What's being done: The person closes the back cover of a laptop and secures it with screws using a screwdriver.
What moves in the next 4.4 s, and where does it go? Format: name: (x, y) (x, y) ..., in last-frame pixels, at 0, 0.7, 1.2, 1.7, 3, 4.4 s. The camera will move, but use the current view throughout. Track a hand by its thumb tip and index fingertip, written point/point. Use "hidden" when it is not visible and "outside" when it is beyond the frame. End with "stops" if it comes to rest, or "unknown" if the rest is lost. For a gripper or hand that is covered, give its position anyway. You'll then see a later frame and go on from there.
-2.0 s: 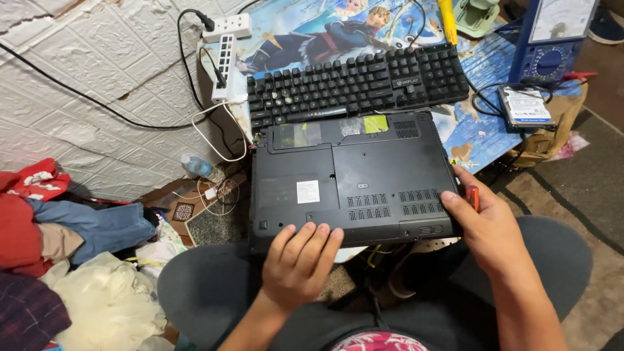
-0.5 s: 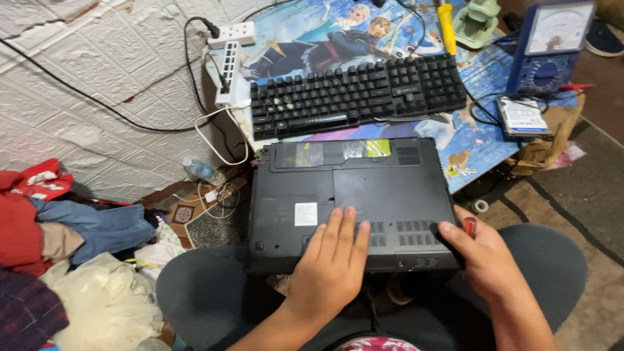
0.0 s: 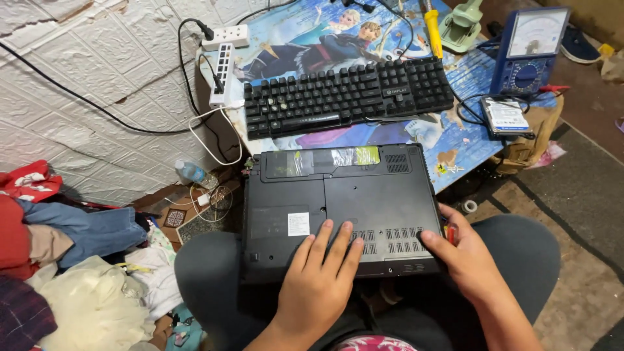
black laptop: (341, 213) (346, 211) (352, 208) (350, 215) (356, 219) (356, 215)
red-handled screwdriver: (450, 234) (465, 214) (432, 140) (421, 140) (423, 137) (437, 133)
left hand: (347, 259)/(361, 243) (379, 179)/(367, 143) (396, 140)/(382, 143) (394, 145)/(392, 149) (382, 184)/(372, 160) (351, 187)/(352, 145)
right hand: (425, 232)/(432, 206) (440, 216)/(449, 194) (409, 150)/(410, 134) (407, 149)/(407, 142) (397, 166)/(407, 148) (406, 154)/(408, 141)

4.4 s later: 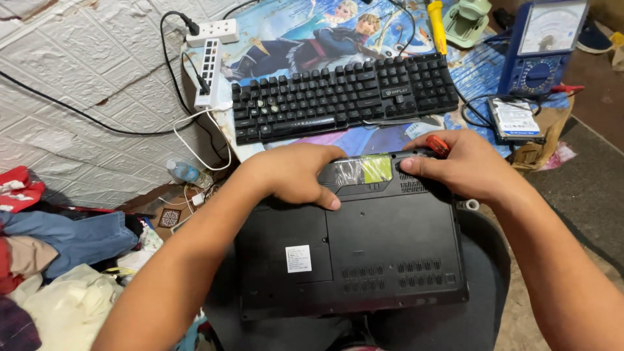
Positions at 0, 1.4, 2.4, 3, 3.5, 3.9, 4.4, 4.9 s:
black laptop: (349, 235) (341, 241) (336, 240) (335, 238) (340, 239) (346, 236) (348, 240) (352, 239)
red-handled screwdriver: (438, 145) (441, 159) (471, 149) (456, 149) (446, 149) (451, 153) (463, 156) (464, 154)
left hand: (342, 207)/(344, 157) (349, 322)/(336, 241) (365, 281)/(376, 250) (361, 279)/(374, 249) outside (364, 283)/(374, 266) (333, 286)/(328, 263) (328, 292)/(326, 270)
right hand: (403, 169)/(406, 152) (395, 167)/(401, 154) (429, 150)/(416, 133) (456, 148)/(423, 128) (415, 161)/(410, 145) (420, 157)/(415, 146) (427, 157)/(426, 146) (429, 155)/(428, 144)

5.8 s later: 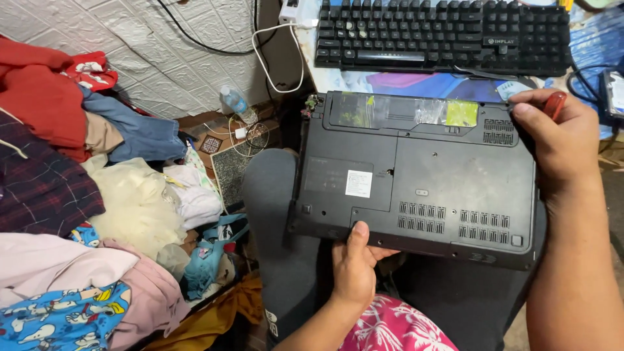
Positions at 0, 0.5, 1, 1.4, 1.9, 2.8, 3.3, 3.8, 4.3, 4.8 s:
black laptop: (417, 177) (426, 184) (425, 182) (422, 178) (421, 177) (425, 179) (423, 181) (415, 187) (404, 182) (378, 173)
red-handled screwdriver: (554, 105) (563, 104) (557, 103) (557, 101) (557, 100) (556, 105) (553, 105) (553, 104) (522, 91) (573, 80)
left hand: (361, 223)/(389, 233) (400, 248)/(413, 255) (366, 236)/(384, 240) (387, 226)/(388, 218) (432, 236)/(432, 236) (480, 272)/(439, 176) (526, 207)/(517, 132) unknown
right hand: (516, 107)/(514, 99) (522, 106)/(522, 99) (519, 106)/(518, 100) (519, 106)/(516, 100) (519, 105)/(517, 98) (522, 106)/(518, 102) (525, 106)/(516, 101) (521, 106)/(513, 105) (499, 93)/(491, 100) (558, 88)/(546, 89)

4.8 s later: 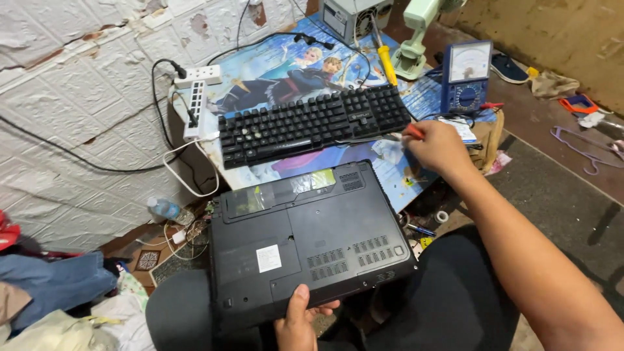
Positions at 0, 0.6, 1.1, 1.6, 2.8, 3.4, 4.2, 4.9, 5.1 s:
black laptop: (307, 242) (299, 232) (309, 225) (305, 221) (302, 218) (302, 216) stops
red-handled screwdriver: (414, 132) (395, 133) (389, 135) (414, 178) (418, 232) (424, 232) (408, 241) (316, 290) (314, 295)
left hand: (305, 286)/(314, 285) (284, 273)/(296, 276) (291, 274)/(305, 302) (292, 279)/(314, 322) (313, 280)/(292, 251) (335, 258)/(315, 227) (328, 250)/(309, 212) (295, 282)/(290, 280) (292, 280)/(288, 279)
right hand: (408, 139)/(402, 140) (387, 135)/(385, 130) (391, 139)/(387, 132) (391, 178)/(388, 184) (397, 223)/(396, 225) (403, 224)/(401, 227) (390, 233)/(387, 233) (309, 272)/(307, 267) (304, 279)/(303, 270)

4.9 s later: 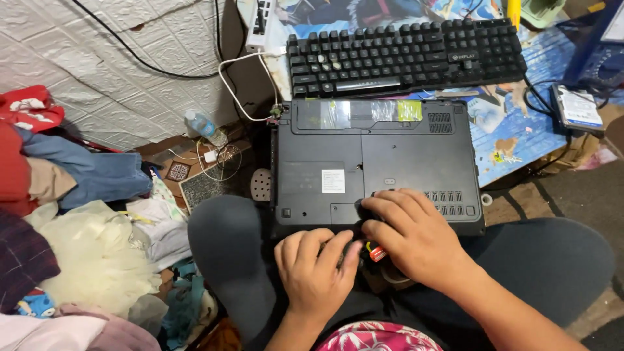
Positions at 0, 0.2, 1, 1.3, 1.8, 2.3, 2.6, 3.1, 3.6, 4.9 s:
red-handled screwdriver: (376, 253) (373, 257) (373, 262) (373, 262) (377, 253) (417, 254) (506, 178) (460, 213) (422, 207) (392, 233)
right hand: (372, 233)/(369, 225) (366, 238)/(363, 228) (365, 245)/(363, 235) (369, 245)/(364, 229) (366, 235)/(367, 225) (391, 239)/(393, 219) (509, 195)/(492, 163) (446, 223)/(449, 197) (419, 213)/(428, 179) (380, 245)/(392, 209)

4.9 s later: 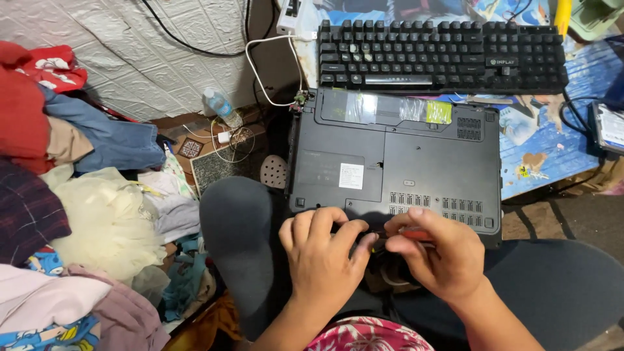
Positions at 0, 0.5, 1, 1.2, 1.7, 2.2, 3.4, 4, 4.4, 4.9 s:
left hand: (372, 234)/(363, 230) (381, 257)/(376, 265) (372, 235)/(373, 246) (359, 231)/(370, 247) (364, 229)/(370, 231) (365, 229)/(369, 232) (362, 230)/(367, 237) (361, 229)/(367, 232) (359, 228)/(364, 229) (358, 227)/(364, 236)
right hand: (394, 246)/(413, 211) (402, 249)/(393, 219) (413, 243)/(391, 230) (416, 248)/(395, 218) (399, 243)/(386, 219) (405, 247)/(383, 215) (397, 248)/(385, 219) (395, 247)/(385, 215) (402, 244)/(383, 211) (395, 244)/(385, 223)

